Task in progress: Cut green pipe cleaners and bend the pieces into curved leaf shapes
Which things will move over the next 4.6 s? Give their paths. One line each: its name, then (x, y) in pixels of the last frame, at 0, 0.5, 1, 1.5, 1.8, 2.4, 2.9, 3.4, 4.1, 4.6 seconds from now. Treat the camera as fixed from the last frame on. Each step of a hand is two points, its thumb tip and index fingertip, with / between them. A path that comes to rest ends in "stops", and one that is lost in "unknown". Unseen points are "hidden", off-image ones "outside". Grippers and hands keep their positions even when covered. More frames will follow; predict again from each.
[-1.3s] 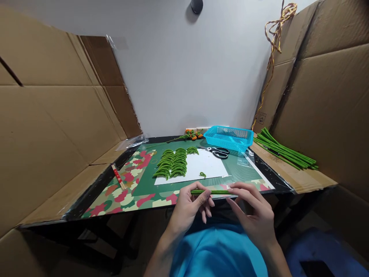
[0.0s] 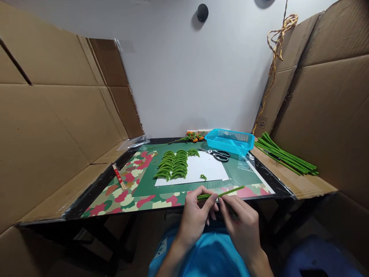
green pipe cleaner: (218, 195) (216, 197) (218, 204) (219, 205) (220, 204) (218, 206) (214, 191) (211, 185) (205, 188) (208, 193)
left hand: (219, 193)/(215, 200) (218, 196)/(213, 201) (221, 200)/(219, 207) (222, 200)/(220, 207) (222, 200)/(220, 206) (222, 205)/(218, 208) (215, 192)/(214, 194) (205, 193)/(212, 195) (207, 186)/(205, 191) (209, 194)/(207, 197)
right hand: (224, 202)/(219, 200) (224, 207)/(213, 203) (223, 207)/(220, 206) (223, 207)/(221, 203) (229, 207)/(222, 203) (226, 210)/(219, 209) (224, 192)/(214, 193) (207, 188)/(216, 199) (221, 199)/(207, 191) (219, 202)/(205, 197)

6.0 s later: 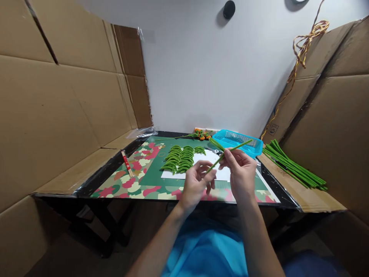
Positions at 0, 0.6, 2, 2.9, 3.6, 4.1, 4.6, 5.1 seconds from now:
green pipe cleaner: (223, 153) (215, 141) (217, 155) (216, 164) (212, 157) stops
left hand: (216, 168)/(211, 167) (210, 135)/(206, 136) (222, 165)/(219, 169) (226, 172)/(219, 174) (213, 154)/(211, 153) (216, 156)/(218, 159) (218, 153)/(217, 154) (215, 151)/(216, 157)
right hand: (225, 150)/(224, 154) (213, 144)/(214, 147) (217, 159)/(220, 157) (223, 153)/(221, 158) (221, 152)/(220, 150) (219, 152)/(217, 151) (224, 151)/(231, 148) (220, 153)/(220, 152)

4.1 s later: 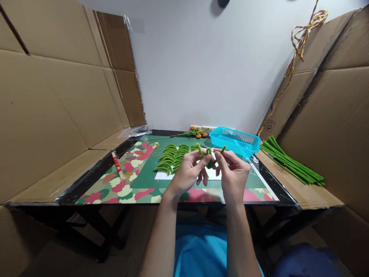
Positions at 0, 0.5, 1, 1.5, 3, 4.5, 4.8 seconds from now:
left hand: (213, 156)/(214, 159) (215, 153)/(214, 154) (211, 151)/(212, 157) (213, 152)/(212, 160) (218, 159)/(215, 164) (219, 164)/(213, 170) (219, 161)/(215, 166)
right hand: (216, 151)/(213, 150) (221, 151)/(229, 146) (217, 152)/(217, 152) (216, 154)/(214, 154) (218, 158)/(217, 155) (220, 158)/(218, 160) (219, 158)/(217, 159)

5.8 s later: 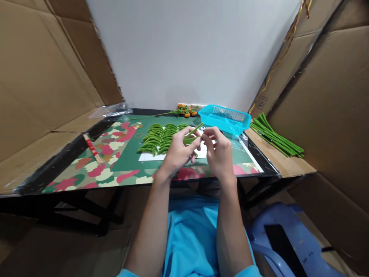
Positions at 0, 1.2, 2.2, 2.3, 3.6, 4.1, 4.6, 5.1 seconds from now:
left hand: (208, 140)/(201, 139) (203, 136)/(199, 139) (202, 139)/(199, 145) (202, 140)/(200, 146) (203, 139)/(201, 142) (201, 140)/(201, 140) (201, 141)/(199, 142) (203, 142)/(201, 152)

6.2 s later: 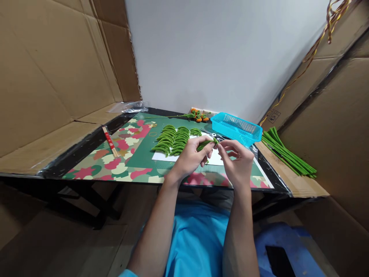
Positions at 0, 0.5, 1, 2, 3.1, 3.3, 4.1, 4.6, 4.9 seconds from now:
green pipe cleaner: (209, 143) (204, 143) (209, 152) (220, 146) (214, 146) (215, 146) (215, 141) (218, 147) (217, 146)
left hand: (219, 143)/(215, 149) (214, 143)/(210, 148) (215, 152)/(210, 161) (225, 145)/(216, 155) (229, 147)/(222, 156) (230, 147)/(222, 155) (228, 142)/(225, 143) (227, 149)/(230, 147) (225, 148)/(228, 148)
right hand: (219, 145)/(218, 146) (213, 148)/(210, 151) (217, 154)/(216, 155) (228, 146)/(220, 150) (224, 142)/(223, 146) (226, 141)/(223, 150) (226, 144)/(221, 152) (230, 140)/(225, 159) (227, 142)/(225, 156)

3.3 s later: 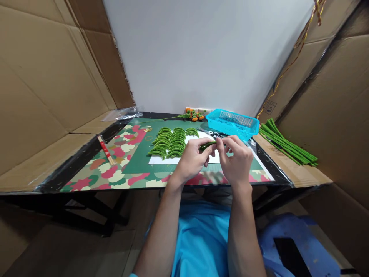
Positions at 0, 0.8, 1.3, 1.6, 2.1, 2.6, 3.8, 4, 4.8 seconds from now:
green pipe cleaner: (208, 145) (208, 140) (212, 145) (210, 145) (204, 148) (196, 159) (197, 168) (198, 166) (196, 158)
left hand: (223, 145)/(217, 153) (220, 139)/(218, 141) (221, 147)/(224, 144) (219, 146)/(222, 146) (212, 148)/(213, 153) (203, 161)/(198, 172) (199, 167)/(199, 174) (199, 166)/(201, 173) (190, 164)/(200, 163)
right hand: (218, 139)/(217, 148) (219, 142)/(215, 150) (222, 137)/(220, 157) (220, 139)/(220, 154) (215, 146)/(214, 151) (207, 165)/(202, 159) (201, 168)/(203, 172) (202, 166)/(204, 172) (197, 153)/(207, 167)

